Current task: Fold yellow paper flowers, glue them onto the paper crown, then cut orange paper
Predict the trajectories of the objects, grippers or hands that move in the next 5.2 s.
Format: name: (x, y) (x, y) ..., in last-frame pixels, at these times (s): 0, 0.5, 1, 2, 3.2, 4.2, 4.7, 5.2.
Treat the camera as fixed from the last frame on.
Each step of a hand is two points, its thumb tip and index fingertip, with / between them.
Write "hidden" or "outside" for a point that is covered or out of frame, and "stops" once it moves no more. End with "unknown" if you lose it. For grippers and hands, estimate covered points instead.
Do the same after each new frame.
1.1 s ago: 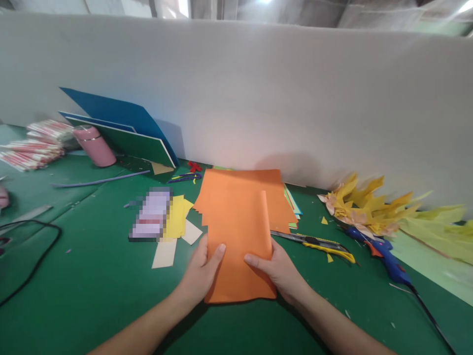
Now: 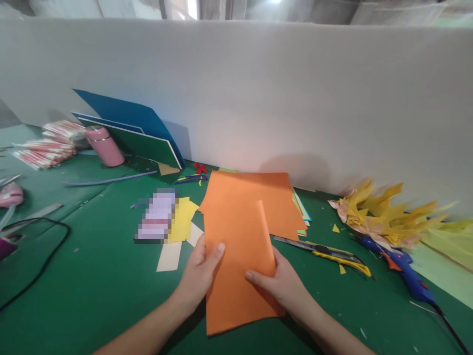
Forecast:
orange paper sheet (folded and slit): (239, 264) (238, 265) (236, 267) (226, 269) (226, 251) stops
left hand: (227, 241)/(225, 227) (222, 234)/(224, 227) (219, 236)/(222, 231) (203, 249)/(220, 244) (215, 236)/(215, 229) (218, 236)/(214, 226) (228, 257)/(244, 252) (262, 306)/(266, 283)
right hand: (246, 271)/(248, 244) (253, 260)/(245, 246) (253, 260)/(256, 234) (233, 274)/(220, 261) (250, 278)/(241, 277) (251, 259)/(235, 215) (257, 268)/(236, 226) (260, 251)/(238, 222)

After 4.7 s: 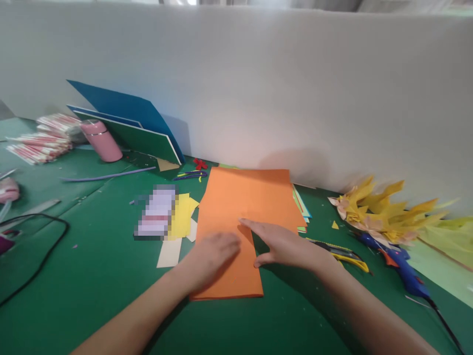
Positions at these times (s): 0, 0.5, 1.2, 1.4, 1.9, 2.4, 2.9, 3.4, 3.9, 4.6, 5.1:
orange paper sheet (folded and slit): (228, 249) (228, 250) (228, 250) (228, 250) (228, 238) (227, 233) (224, 233) (226, 234) (226, 236) (236, 241) (242, 242)
yellow utility knife: (334, 251) (334, 251) (334, 251) (334, 251) (303, 240) (317, 248) (306, 264) (301, 273) (293, 271) (299, 263) (299, 269)
left hand: (228, 254)/(244, 249) (261, 301)/(265, 278) (267, 335)/(277, 305) (266, 325)/(278, 294) (245, 287)/(240, 252) (240, 272)/(230, 271) (233, 256)/(229, 265) (242, 264)/(235, 271) (211, 221)/(209, 212) (213, 209)/(212, 191) (216, 202)/(224, 173)
right hand: (257, 264)/(236, 222) (260, 247)/(238, 219) (245, 213)/(235, 202) (245, 203)/(236, 200) (302, 232)/(297, 221) (317, 250)/(304, 244) (302, 273)/(293, 259) (302, 277)/(289, 266) (293, 275)/(279, 264) (302, 269)/(289, 256) (304, 272)/(290, 258)

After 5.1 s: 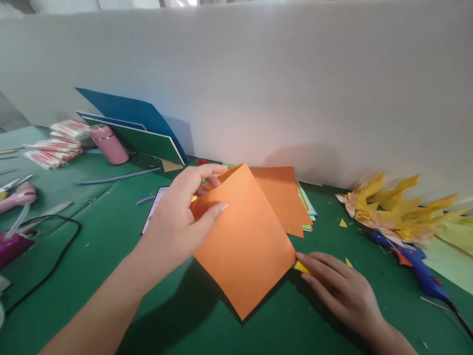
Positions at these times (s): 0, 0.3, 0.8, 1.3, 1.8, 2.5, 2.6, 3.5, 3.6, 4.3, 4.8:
orange paper sheet (folded and slit): (242, 240) (236, 256) (225, 252) stops
yellow utility knife: (302, 267) (289, 269) (278, 268) (286, 273) (287, 276) (292, 272) (295, 274) (294, 263) (292, 261) (271, 242) (262, 234)
left hand: (217, 201)/(224, 171) (207, 208)/(213, 195) (258, 264)/(255, 241) (264, 266)/(260, 243) (271, 274)/(264, 244) (256, 259)/(263, 242) (256, 259)/(263, 241) (256, 259)/(253, 232) (256, 259)/(250, 232) stops
right hand: (308, 270)/(294, 256) (296, 273)/(281, 258) (282, 273)/(272, 258) (291, 277)/(279, 264) (292, 279)/(278, 264) (296, 276)/(281, 261) (299, 277)/(284, 262) (299, 266)/(284, 254) (296, 263)/(281, 251) (274, 246)/(265, 235) (263, 238)/(256, 227)

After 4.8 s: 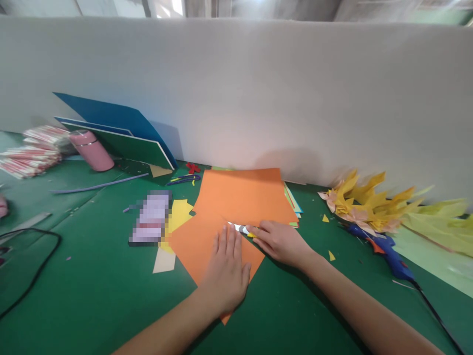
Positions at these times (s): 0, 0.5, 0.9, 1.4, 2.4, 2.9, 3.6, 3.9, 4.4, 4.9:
orange paper sheet (folded and slit): (216, 256) (216, 256) (216, 256) (215, 259) (232, 272) (232, 277) stops
yellow utility knife: (252, 235) (240, 223) (233, 216) (253, 218) (305, 243) stops
orange paper sheet: (243, 195) (243, 195) (243, 195) (243, 195) (242, 195) (244, 191) (225, 218) (222, 219) (234, 233) (246, 248)
left hand: (248, 262)/(239, 234) (251, 262)/(239, 235) (251, 262)/(239, 236) (224, 238)/(226, 226) (203, 234)/(204, 214) (211, 239)/(215, 240) (207, 217)/(206, 212) (203, 217)/(200, 207) (204, 219)/(200, 206) (220, 241)/(220, 223)
right hand: (254, 239)/(247, 229) (242, 228)/(237, 219) (234, 221)/(229, 214) (256, 223)/(250, 212) (286, 220)/(275, 208) (295, 202)/(288, 205) unknown

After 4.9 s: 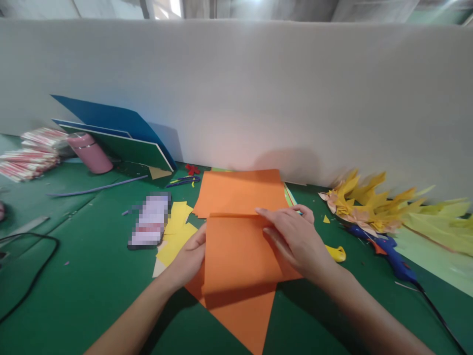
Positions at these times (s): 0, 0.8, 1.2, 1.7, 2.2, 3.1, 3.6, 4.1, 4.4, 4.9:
orange paper sheet: (248, 251) (243, 260) (224, 209) (232, 219) (250, 220) (234, 244) stops
left hand: (221, 244)/(221, 226) (225, 237)/(223, 226) (198, 214)/(198, 210) (208, 223)/(211, 215) (225, 235)/(218, 220) (226, 230)/(227, 233) (225, 230)/(228, 232) stops
right hand: (268, 226)/(254, 215) (263, 227)/(259, 231) (247, 252)/(248, 254) (244, 244)/(230, 234) (251, 239)/(253, 222) (242, 259)/(240, 235) stops

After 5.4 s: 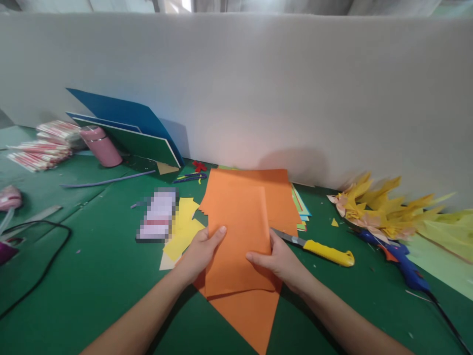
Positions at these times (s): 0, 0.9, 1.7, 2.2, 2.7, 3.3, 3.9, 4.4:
orange paper sheet: (239, 241) (232, 230) (232, 244) (229, 246) stops
left hand: (228, 225)/(233, 226) (220, 219)/(225, 217) (220, 228)/(221, 222) (217, 232)/(223, 230) (213, 247)/(211, 245) (213, 245)/(211, 247) (211, 248)/(210, 249) (208, 255)/(206, 254)
right hand: (246, 252)/(249, 227) (244, 251)/(253, 224) (240, 263)/(228, 256) (234, 270)/(221, 260) (234, 269)/(222, 259) (234, 271)/(223, 264) (234, 274)/(220, 269) (234, 275)/(221, 269)

